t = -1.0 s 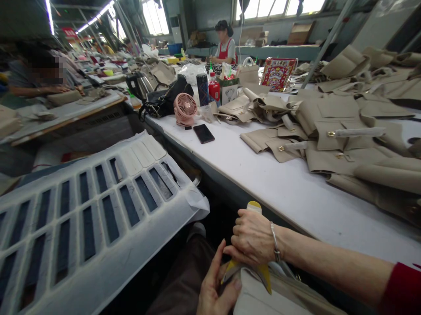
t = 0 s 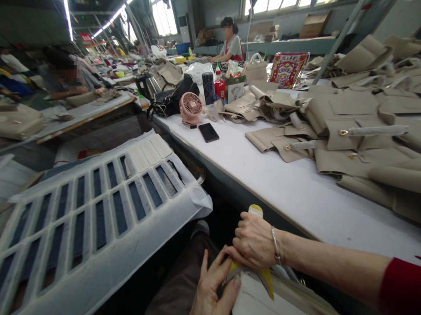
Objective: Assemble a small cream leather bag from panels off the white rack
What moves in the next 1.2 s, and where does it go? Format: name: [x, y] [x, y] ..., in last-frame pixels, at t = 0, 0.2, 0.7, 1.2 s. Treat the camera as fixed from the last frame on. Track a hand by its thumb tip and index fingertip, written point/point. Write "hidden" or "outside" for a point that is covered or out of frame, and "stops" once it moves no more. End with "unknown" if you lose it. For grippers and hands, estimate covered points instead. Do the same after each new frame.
cream leather bag: [270, 298] [270, 302] outside outside
yellow scraper tool: [258, 252] [259, 256] [271, 280] [263, 261]
left hand: [236, 282]/[236, 253] [236, 282]/[237, 253] [241, 289]/[244, 263] [247, 272]/[253, 262]
right hand: [229, 250]/[246, 250] [229, 249]/[246, 252] [239, 261]/[256, 273] [250, 239]/[262, 259]

